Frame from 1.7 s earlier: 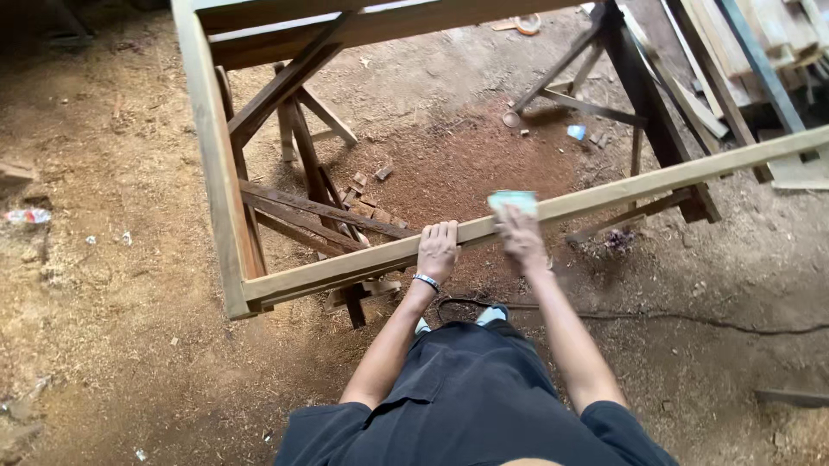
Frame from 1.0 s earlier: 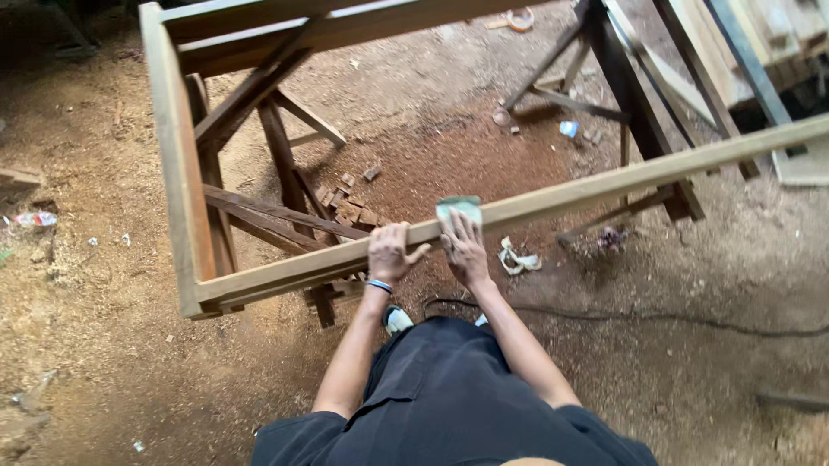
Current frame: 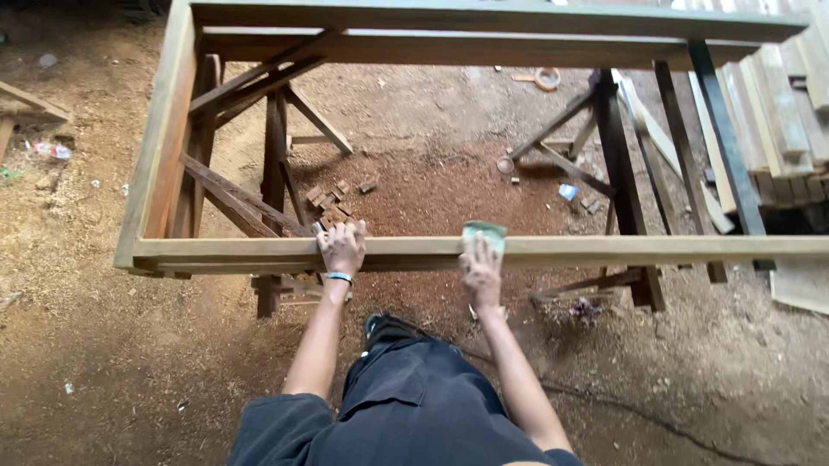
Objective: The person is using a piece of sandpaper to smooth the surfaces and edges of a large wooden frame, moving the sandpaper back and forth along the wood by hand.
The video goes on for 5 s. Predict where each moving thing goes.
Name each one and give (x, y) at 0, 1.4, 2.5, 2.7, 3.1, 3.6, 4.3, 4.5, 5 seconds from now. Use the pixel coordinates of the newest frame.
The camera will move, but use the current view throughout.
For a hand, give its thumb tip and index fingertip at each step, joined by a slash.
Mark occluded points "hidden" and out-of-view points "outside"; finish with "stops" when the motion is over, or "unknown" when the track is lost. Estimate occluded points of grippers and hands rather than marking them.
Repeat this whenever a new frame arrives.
pale green sandpaper: (483, 239) (456, 232) (500, 213) (538, 211) (459, 216) (545, 225) (575, 221) (594, 213) (632, 193)
left hand: (362, 223)/(355, 236) (355, 227)/(354, 236) (430, 221)/(421, 230) (434, 219)/(424, 227) (434, 220)/(424, 228) (433, 226)/(423, 234) (421, 222)/(412, 230) (418, 218)/(410, 227) (502, 202)/(488, 214)
right hand: (465, 256)/(467, 236) (444, 250)/(441, 231) (495, 224)/(488, 211) (531, 218)/(524, 210) (444, 241)/(449, 217) (530, 224)/(528, 224) (557, 236)/(556, 217) (569, 219)/(572, 214) (609, 207)/(613, 195)

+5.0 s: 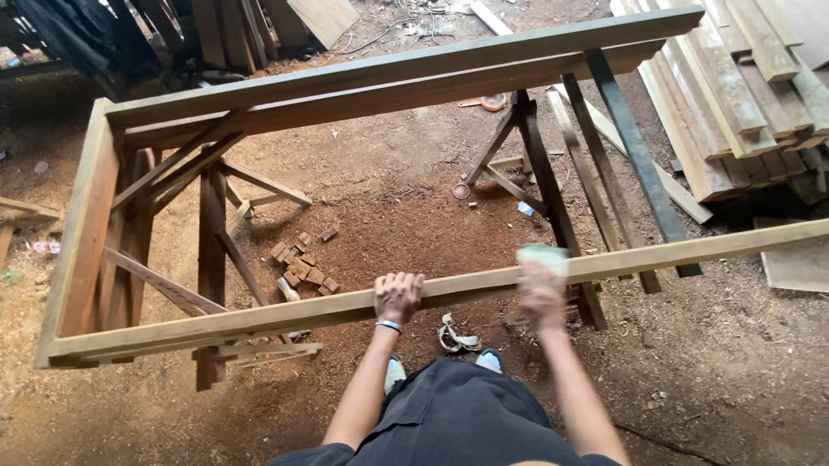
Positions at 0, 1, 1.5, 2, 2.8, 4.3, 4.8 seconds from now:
pale green sandpaper: (541, 261) (539, 243) (507, 267) (549, 268) (746, 222) (602, 274) (656, 251)
left hand: (419, 275)/(411, 286) (414, 265)/(408, 277) (424, 271)/(416, 282) (420, 270)/(412, 277) (394, 267)/(391, 287) (544, 302)/(538, 276) (550, 288)/(537, 265)
right hand: (520, 277)/(524, 264) (519, 267)/(522, 242) (482, 278)/(493, 259) (533, 294)/(536, 267) (719, 229)/(722, 205) (603, 293)/(596, 281) (626, 267)/(635, 244)

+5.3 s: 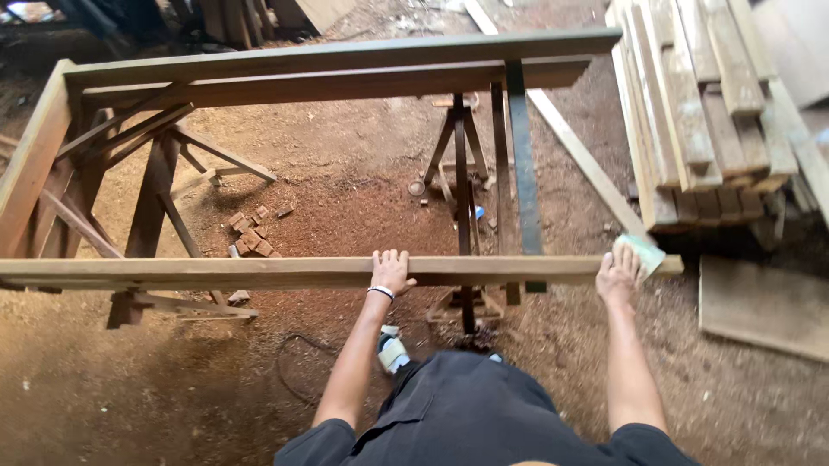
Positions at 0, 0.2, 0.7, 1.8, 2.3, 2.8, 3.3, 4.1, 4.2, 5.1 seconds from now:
pale green sandpaper: (637, 254) (607, 259) (608, 297) (612, 307) (609, 311) (614, 316) (651, 312) (625, 327) (606, 320) (471, 297)
left hand: (416, 282)/(406, 253) (424, 289)/(414, 256) (422, 297)/(417, 268) (423, 304)/(419, 275) (417, 311)/(412, 279) (422, 310)/(420, 281) (414, 310)/(411, 283) (421, 310)/(418, 282) (421, 311)/(417, 283) (400, 310)/(404, 276)
right hand: (605, 246)/(622, 232) (579, 249)/(595, 241) (579, 297)/(591, 284) (579, 293)/(594, 290) (576, 304)/(596, 286) (582, 312)/(601, 298) (626, 297)/(635, 287) (594, 322)/(620, 314) (575, 318)/(598, 308) (450, 313)/(461, 292)

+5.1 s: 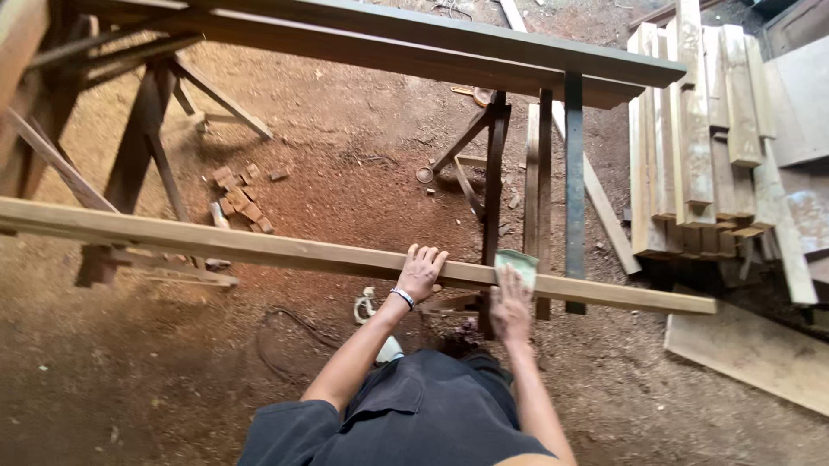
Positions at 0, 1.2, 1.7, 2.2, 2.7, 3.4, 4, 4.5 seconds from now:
pale green sandpaper: (516, 269) (520, 251) (491, 257) (400, 265) (454, 256) (437, 256) (434, 257) (334, 277)
left hand: (441, 287)/(445, 251) (435, 280)/(433, 244) (394, 283)/(385, 260) (322, 291)/(303, 262) (332, 282)/(319, 251) (333, 284)/(319, 253) (328, 289)/(315, 257) (244, 305)/(230, 272)
right hand: (496, 286)/(504, 265) (500, 271)/(509, 247) (468, 267)/(481, 245) (378, 282)/(391, 258) (428, 260)/(447, 241) (416, 274)/(426, 251) (410, 266)/(422, 247) (313, 295)/(326, 270)

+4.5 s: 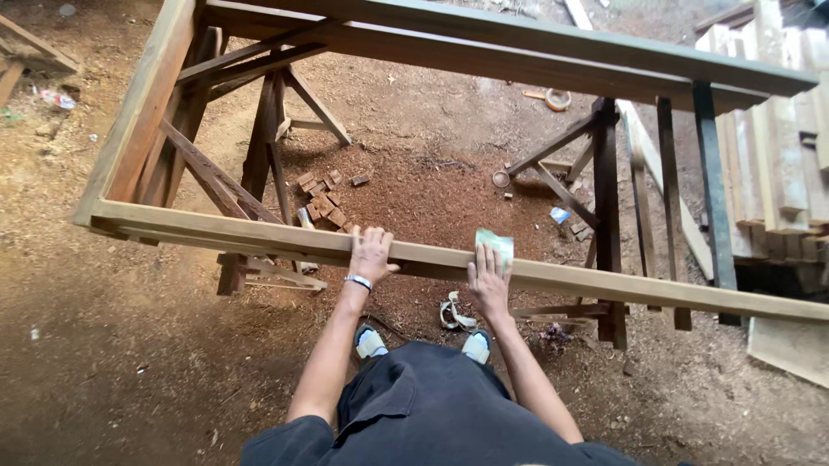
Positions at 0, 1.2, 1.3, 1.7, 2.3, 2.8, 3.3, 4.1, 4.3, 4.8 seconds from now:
pale green sandpaper: (494, 250) (445, 243) (446, 246) (435, 239) (409, 222) (437, 221) (419, 232) (356, 238) (289, 231) (291, 236)
left hand: (400, 270)/(389, 237) (438, 267)/(447, 239) (439, 268)/(445, 243) (443, 262)/(440, 244) (424, 236)/(414, 220) (445, 243)/(446, 227) (433, 251)/(428, 229) (361, 265)/(360, 244) (302, 252)/(296, 233) (311, 258)/(298, 236)
right hand: (473, 265)/(483, 243) (440, 287)/(436, 247) (450, 283)/(447, 252) (486, 233)/(486, 236) (484, 230)/(486, 237) (484, 225)/(488, 232) (493, 237)/(496, 242) (407, 247)/(414, 240) (409, 250)/(415, 244) (408, 254)/(417, 250)

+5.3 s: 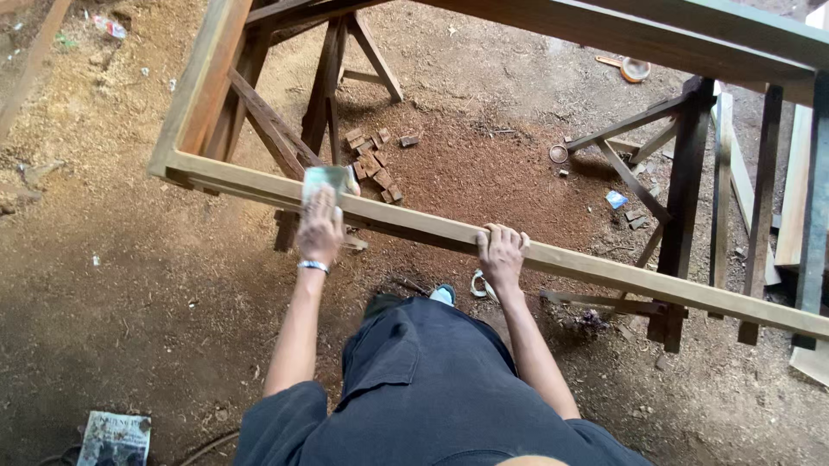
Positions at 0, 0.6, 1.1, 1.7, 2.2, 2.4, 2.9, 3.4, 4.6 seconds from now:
pale green sandpaper: (324, 186) (335, 183) (374, 203) (320, 163) (269, 151) (308, 170) (198, 150) (232, 163) (204, 141)
left hand: (340, 207)/(333, 187) (347, 204)/(339, 185) (373, 232)/(374, 211) (326, 193)/(324, 171) (287, 173)/(277, 154) (316, 199)/(313, 174) (228, 166)/(211, 145) (253, 179)/(240, 159) (216, 167)/(211, 144)
right hand: (481, 233)/(488, 226) (483, 235)/(491, 223) (497, 232)/(503, 225) (363, 178)/(370, 170) (360, 181)/(369, 177) (354, 183)/(364, 176) (357, 187)/(367, 184) (355, 194)/(368, 181) (249, 158)/(261, 146)

